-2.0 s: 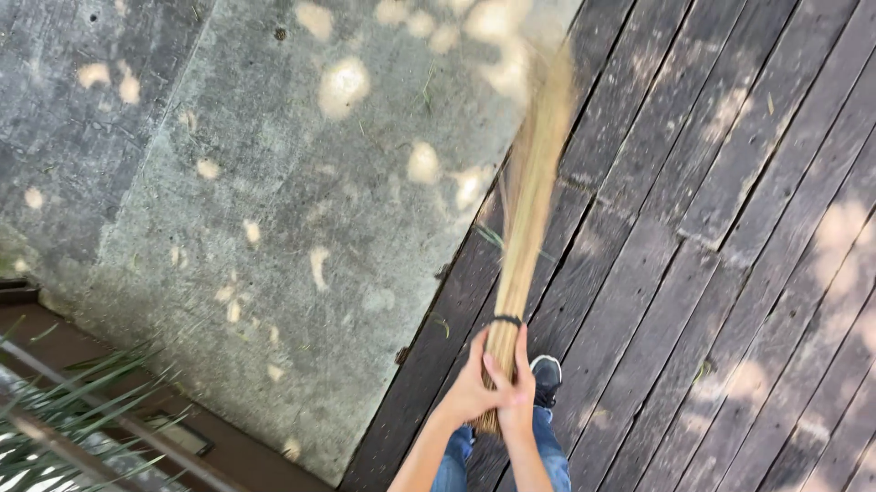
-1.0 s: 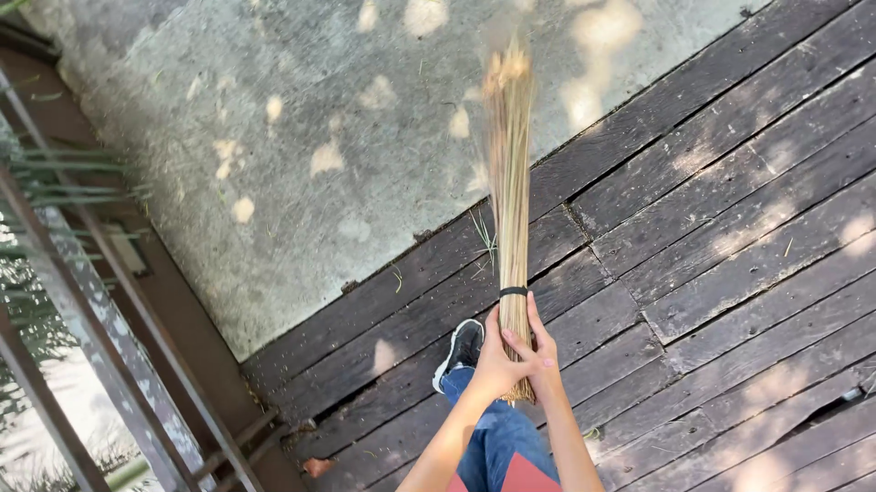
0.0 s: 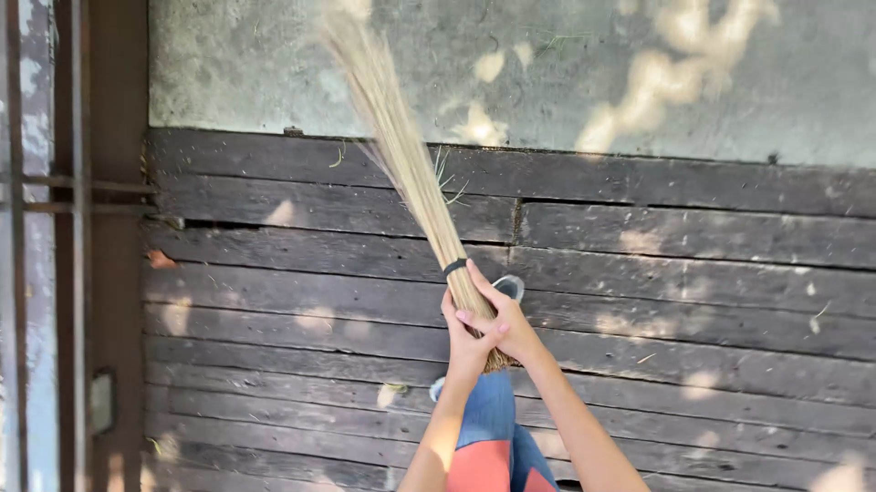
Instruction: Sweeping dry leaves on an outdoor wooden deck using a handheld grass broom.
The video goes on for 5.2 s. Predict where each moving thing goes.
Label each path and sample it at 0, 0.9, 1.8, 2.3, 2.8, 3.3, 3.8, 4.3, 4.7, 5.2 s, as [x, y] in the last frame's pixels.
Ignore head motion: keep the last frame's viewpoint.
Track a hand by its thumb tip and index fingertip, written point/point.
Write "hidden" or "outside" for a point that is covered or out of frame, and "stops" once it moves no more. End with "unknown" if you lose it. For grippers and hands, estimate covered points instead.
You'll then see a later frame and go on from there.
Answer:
grass stick broom: [427, 205] [503, 269] [561, 267] [612, 158] [613, 175] [579, 226] [778, 168] [678, 158] [747, 3] [537, 102]
left hand: [503, 329]/[454, 287] [626, 288]/[574, 300] [669, 280]/[625, 295] [702, 241]/[649, 231] [675, 216]/[640, 225] [702, 259]/[642, 274] [850, 234]/[797, 230] [813, 170]/[725, 197] [809, 45]/[741, 68] [647, 101]/[587, 134]
right hand: [461, 317]/[467, 264] [599, 308]/[571, 276] [655, 294]/[628, 272] [686, 248]/[672, 212] [659, 229]/[656, 211] [678, 280]/[651, 252] [827, 243]/[807, 225] [739, 212]/[717, 187] [751, 83]/[758, 64] [610, 149]/[593, 131]

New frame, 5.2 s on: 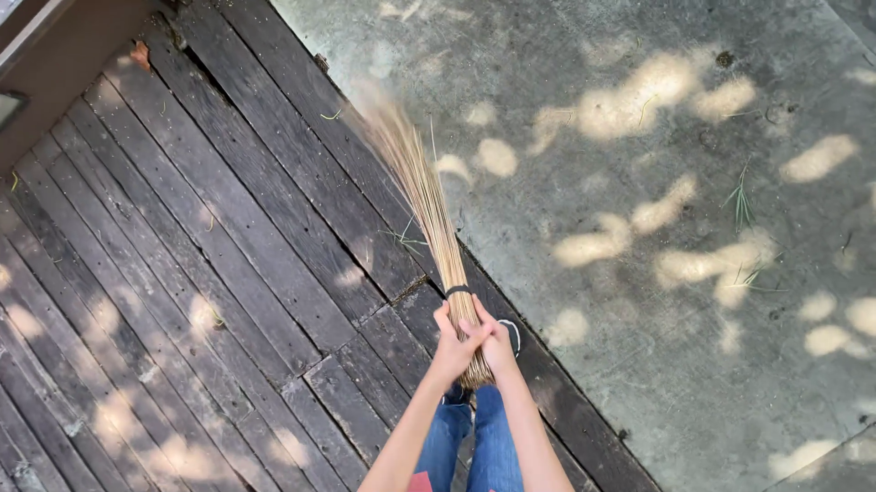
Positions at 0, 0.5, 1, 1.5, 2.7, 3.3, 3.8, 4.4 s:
grass stick broom: [441, 239] [653, 222] [364, 171] [634, 161] outside [813, 301] outside outside
left hand: [493, 324]/[450, 299] [629, 316]/[602, 278] [420, 231]/[386, 231] [614, 213]/[589, 199] outside [808, 384]/[755, 365] outside outside
right hand: [457, 326]/[469, 299] [606, 304]/[629, 290] [406, 243]/[402, 221] [584, 229]/[584, 220] outside [778, 396]/[761, 380] outside outside

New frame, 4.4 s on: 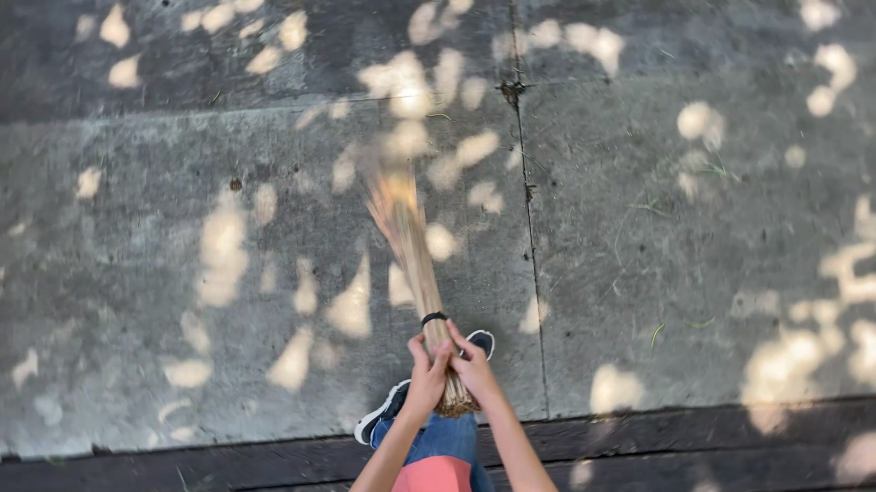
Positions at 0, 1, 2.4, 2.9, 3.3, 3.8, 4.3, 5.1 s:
grass stick broom: [419, 273] [775, 187] outside outside outside outside outside outside
left hand: [445, 345]/[427, 333] [762, 307]/[711, 254] [829, 463]/[872, 412] [814, 418]/[868, 390] [834, 433]/outside outside outside outside
right hand: [443, 353]/[447, 319] [739, 278]/[750, 269] [869, 443]/[874, 433] [862, 405]/outside outside outside outside outside

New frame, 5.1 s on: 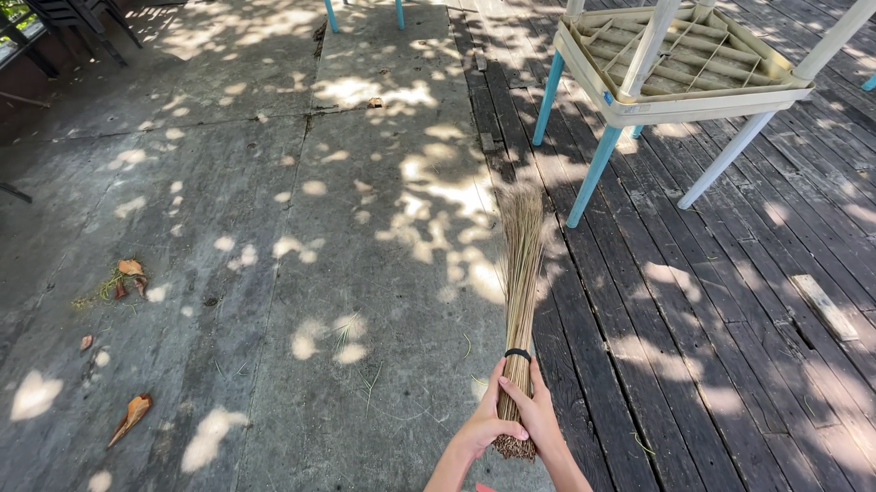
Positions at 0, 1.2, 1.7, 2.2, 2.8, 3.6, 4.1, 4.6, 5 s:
grass stick broom: [520, 317] [523, 328] [532, 331] [535, 333] [527, 331] [526, 333] [520, 334] [517, 341] [515, 342]
left hand: [517, 433]/[507, 359] [514, 441]/[507, 367] [513, 452]/[513, 376] [523, 464]/[517, 378] [524, 470]/[512, 379] [519, 470]/[511, 381] [519, 467]/[507, 380] [516, 467]/[504, 385] [513, 476]/[502, 388]
right hand: [504, 383]/[530, 359] [506, 388]/[532, 369] [508, 396]/[537, 376] [512, 402]/[541, 376] [510, 412]/[536, 374] [509, 411]/[535, 379] [507, 410]/[530, 376] [504, 415]/[524, 381] [501, 417]/[524, 382]

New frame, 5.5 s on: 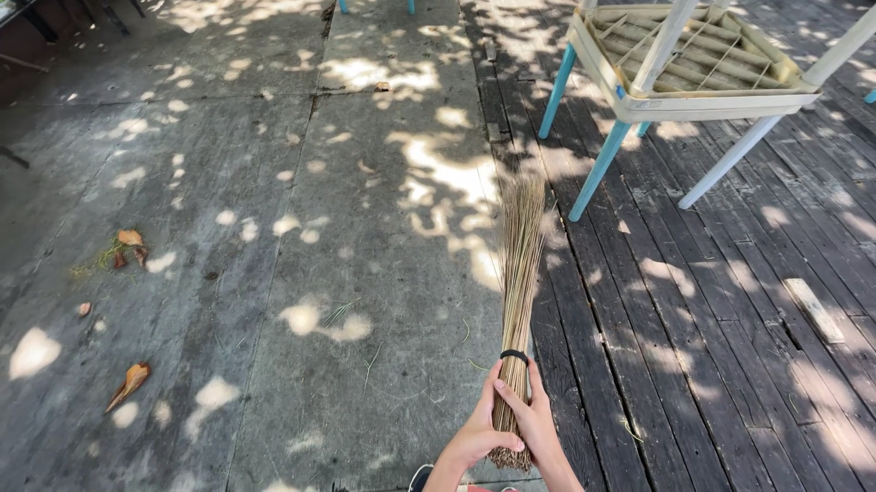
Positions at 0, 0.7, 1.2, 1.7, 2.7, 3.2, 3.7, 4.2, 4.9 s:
grass stick broom: [516, 317] [449, 337] [504, 398] [389, 390] [293, 411] [235, 341] [272, 316] [140, 371] [122, 337]
curled orange-brown dry leaf: [130, 384] [130, 384] [130, 384] [130, 384] [130, 384] [130, 384] [130, 384] [130, 384] [105, 326]
left hand: [512, 444]/[504, 362] [453, 466]/[438, 384] [480, 485]/[487, 433] [373, 470]/[371, 438] outside/[296, 477] [267, 407]/[260, 390] [296, 358]/[297, 357] [216, 371]/[200, 386] [181, 344]/[178, 351]
right hand: [500, 387]/[519, 357] [440, 413]/[464, 383] [482, 451]/[507, 440] [370, 446]/[388, 427] [281, 474]/[293, 464] [240, 387]/[257, 366] [282, 350]/[294, 343] [191, 382]/[185, 369] [138, 352]/[148, 338]

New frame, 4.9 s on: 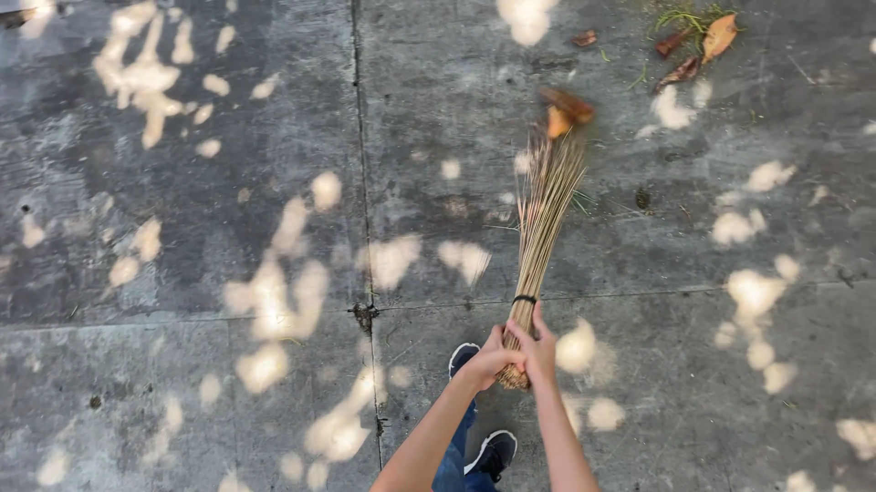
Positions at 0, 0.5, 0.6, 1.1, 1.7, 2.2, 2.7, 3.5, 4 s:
grass stick broom: [535, 257] [513, 311] [543, 318] [725, 300] [728, 305] outside outside [856, 488] [761, 207]
curled orange-brown dry leaf: [568, 105] [678, 54] stops
small yellow-orange dry leaf: [557, 122] [649, 54] stops
green grass sprig: [579, 200] [579, 200] [579, 200] [704, 119] [768, 108] stops
left hand: [523, 372]/[516, 335] [576, 409]/[547, 393] [603, 414]/[584, 403] [761, 442]/[727, 395] [762, 414]/[734, 393] [863, 450]/[827, 386] [853, 483]/[865, 448] [734, 481]/[741, 468] [691, 223]/[692, 231]
right hand: [507, 322]/[533, 301] [547, 378]/[545, 356] [573, 383]/[573, 370] [732, 397]/[736, 353] [743, 381]/[734, 364] [866, 394]/[868, 360] outside [778, 471]/[763, 460] [699, 211]/[683, 213]

